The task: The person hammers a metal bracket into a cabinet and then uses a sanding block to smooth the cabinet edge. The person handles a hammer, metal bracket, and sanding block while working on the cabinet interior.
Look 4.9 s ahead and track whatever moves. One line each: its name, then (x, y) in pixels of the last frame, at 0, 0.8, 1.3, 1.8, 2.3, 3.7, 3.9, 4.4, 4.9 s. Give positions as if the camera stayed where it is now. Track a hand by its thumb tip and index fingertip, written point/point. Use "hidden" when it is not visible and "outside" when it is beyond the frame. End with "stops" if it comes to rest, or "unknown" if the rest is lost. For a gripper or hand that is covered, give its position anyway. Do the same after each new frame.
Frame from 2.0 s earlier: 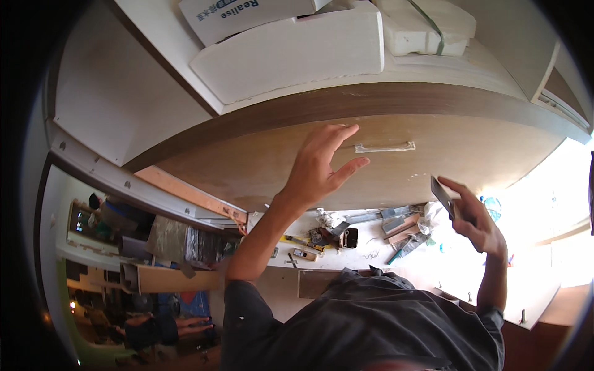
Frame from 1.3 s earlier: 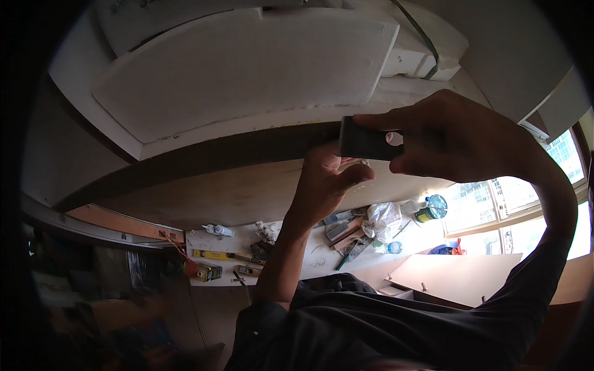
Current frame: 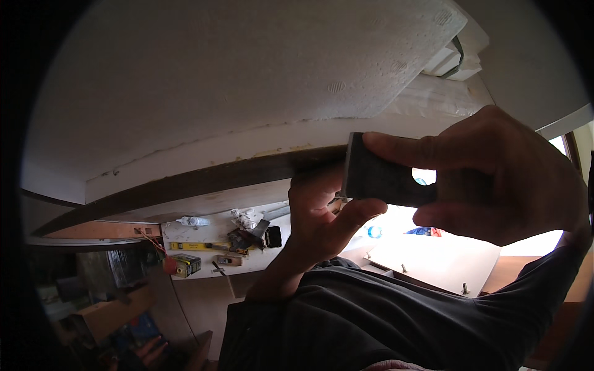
flat metal plane blade with a hole: (399, 174) (387, 178) (379, 160) (358, 160) (363, 180) (362, 167) (363, 166) (355, 157) (355, 162)
left hand: (385, 215)/(380, 175) (365, 211)/(362, 153) (347, 196)/(354, 141) (331, 201)/(345, 153) (333, 218)/(336, 131) (332, 201)/(346, 149) (326, 202)/(346, 155) (317, 187)/(346, 151) (313, 194)/(339, 156)
right hand: (427, 216)/(378, 139) (413, 222)/(372, 146) (409, 199)/(367, 131) (387, 200)/(334, 124) (393, 221)/(326, 145) (377, 216)/(329, 130) (387, 208)/(345, 131) (379, 192)/(321, 122) (383, 191)/(324, 130)

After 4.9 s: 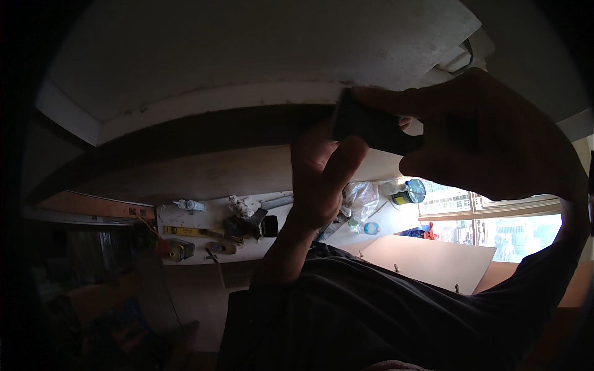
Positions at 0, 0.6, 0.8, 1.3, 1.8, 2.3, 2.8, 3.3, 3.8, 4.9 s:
flat metal plane blade with a hole: (385, 126) (369, 125) (371, 130) (368, 127) (357, 120) (343, 109) (347, 125) (342, 128) (327, 119) (312, 122)
left hand: (348, 149)/(367, 124) (328, 141)/(349, 106) (333, 158)/(348, 114) (327, 151)/(347, 118) (311, 135)/(337, 112) (298, 138)/(328, 121) (305, 159)/(323, 104) (290, 153)/(320, 111) (279, 140)/(311, 113) (265, 139)/(282, 138)
right hand: (408, 155)/(362, 94) (392, 168)/(353, 98) (404, 162)/(370, 109) (385, 154)/(359, 111) (381, 163)/(337, 91) (375, 147)/(322, 81) (389, 163)/(330, 97) (350, 158)/(295, 83) (356, 155)/(305, 91) (353, 155)/(312, 91)

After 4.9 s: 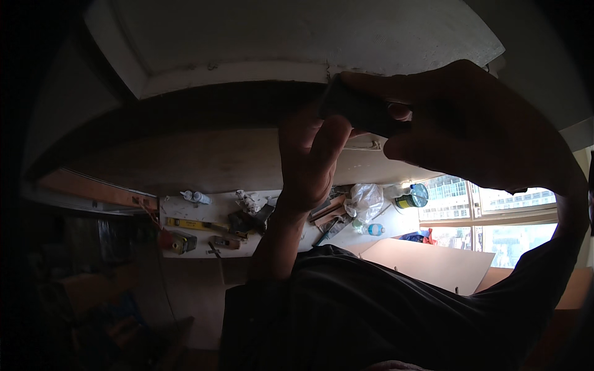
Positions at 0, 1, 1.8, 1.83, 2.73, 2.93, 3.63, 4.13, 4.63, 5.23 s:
flat metal plane blade with a hole: (374, 111) (364, 106) (350, 103) (350, 102) (336, 91) (332, 104) (325, 88) (314, 101) (322, 93) (324, 106)
left hand: (335, 120)/(348, 121) (319, 123)/(343, 111) (296, 134)/(330, 101) (294, 133)/(330, 99) (275, 115)/(313, 84) (269, 142)/(309, 108) (262, 100)/(290, 88) (252, 139)/(290, 103) (277, 122)/(307, 120) (273, 136)/(301, 109)
right hand: (404, 143)/(368, 85) (389, 138)/(353, 74) (337, 139)/(295, 65) (337, 136)/(295, 63) (374, 126)/(320, 69) (311, 155)/(270, 71) (345, 114)/(317, 73) (330, 141)/(296, 77) (341, 131)/(299, 66) (355, 154)/(324, 89)

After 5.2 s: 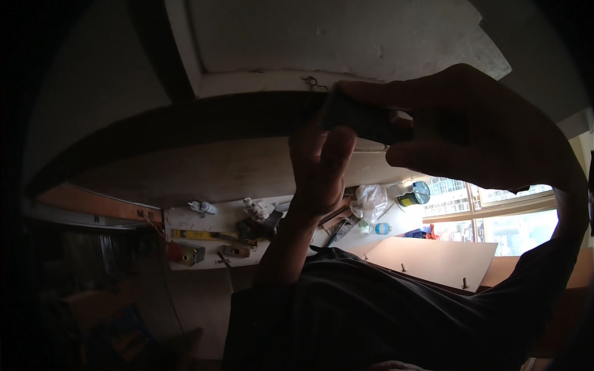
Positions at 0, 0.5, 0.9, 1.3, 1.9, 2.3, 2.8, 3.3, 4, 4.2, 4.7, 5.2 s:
flat metal plane blade with a hole: (377, 119) (362, 109) (455, 216) (422, 247) (446, 243) (452, 233) (486, 203) (498, 149) (493, 151) stops
left hand: (329, 145)/(350, 120) (292, 134)/(332, 96) (290, 178)/(272, 122) (326, 125)/(314, 73) (312, 112)/(294, 65) (420, 145)/(439, 104) (472, 183)/(463, 149) (488, 170)/(477, 144) (491, 163)/(480, 146) stops
right hand: (410, 161)/(373, 103) (363, 136)/(321, 75) (461, 260)/(436, 167) (437, 264)/(403, 230) (459, 254)/(429, 226) (465, 243)/(437, 220) (495, 218)/(480, 179) (501, 166)/(494, 137) (502, 169)/(491, 129) (501, 168)/(492, 126) (500, 173)/(490, 133) (502, 171)/(491, 131)

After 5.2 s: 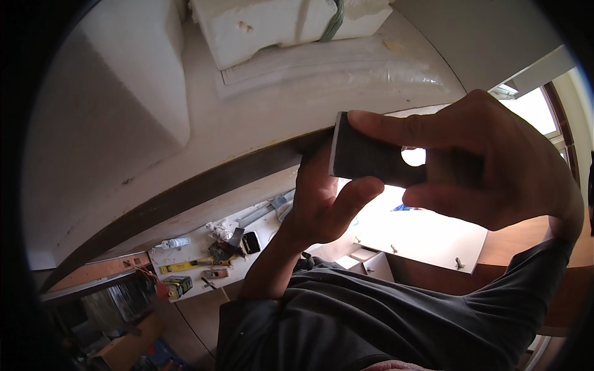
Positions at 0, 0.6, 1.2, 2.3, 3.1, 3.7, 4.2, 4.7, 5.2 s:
flat metal plane blade with a hole: (387, 156) (385, 149) (354, 125) (394, 142) (378, 158) (352, 134) (368, 153) (353, 137) (351, 151)
left hand: (376, 189)/(376, 135) (368, 178)/(378, 125) (340, 150)/(355, 119) (377, 171)/(373, 128) (347, 180)/(361, 137) (317, 149)/(359, 171) (337, 167)/(371, 159) (321, 158)/(356, 142) (314, 163)/(350, 170)
right hand: (419, 192)/(369, 113) (404, 213)/(363, 114) (382, 173)/(345, 99) (402, 198)/(358, 111) (398, 213)/(341, 129) (371, 176)/(320, 115) (377, 201)/(335, 121) (363, 173)/(317, 119) (360, 184)/(307, 127)

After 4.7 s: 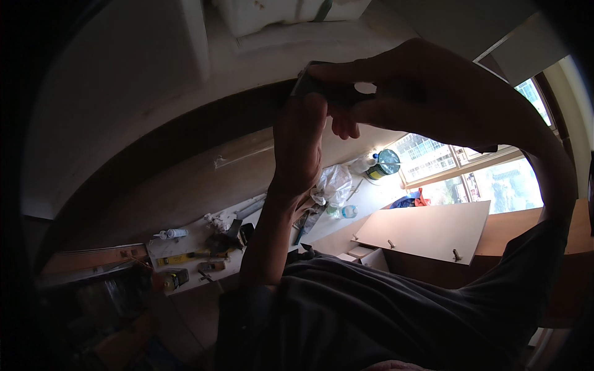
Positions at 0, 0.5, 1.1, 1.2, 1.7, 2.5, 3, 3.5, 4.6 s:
flat metal plane blade with a hole: (343, 90) (342, 97) (344, 97) (343, 99) (327, 92) (348, 106) (317, 87) (314, 105) (300, 102)
left hand: (317, 106)/(347, 101) (311, 104)/(343, 121) (315, 110)/(351, 114) (314, 113)/(351, 117) (305, 112)/(333, 115) (328, 125)/(352, 107) (308, 125)/(331, 117) (277, 128)/(305, 121) (269, 127)/(287, 110)
right hand: (352, 114)/(314, 76) (350, 120)/(305, 80) (360, 125)/(320, 83) (355, 126)/(315, 81) (346, 117)/(305, 78) (356, 146)/(327, 85) (327, 118)/(292, 73) (322, 136)/(295, 89) (302, 132)/(271, 83)

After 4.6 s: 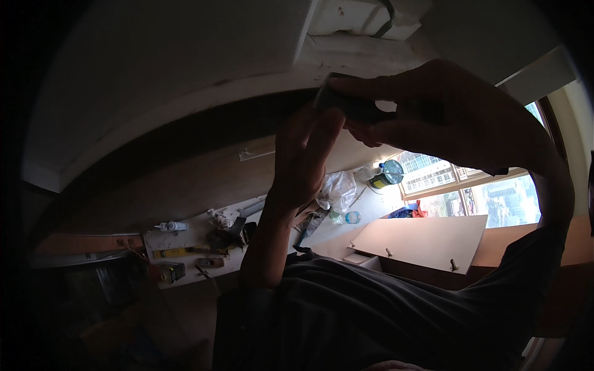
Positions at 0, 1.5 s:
flat metal plane blade with a hole: (365, 106) (348, 104)
left hand: (329, 123)/(343, 111) (311, 112)/(341, 113)
right hand: (377, 132)/(341, 84) (351, 127)/(326, 85)

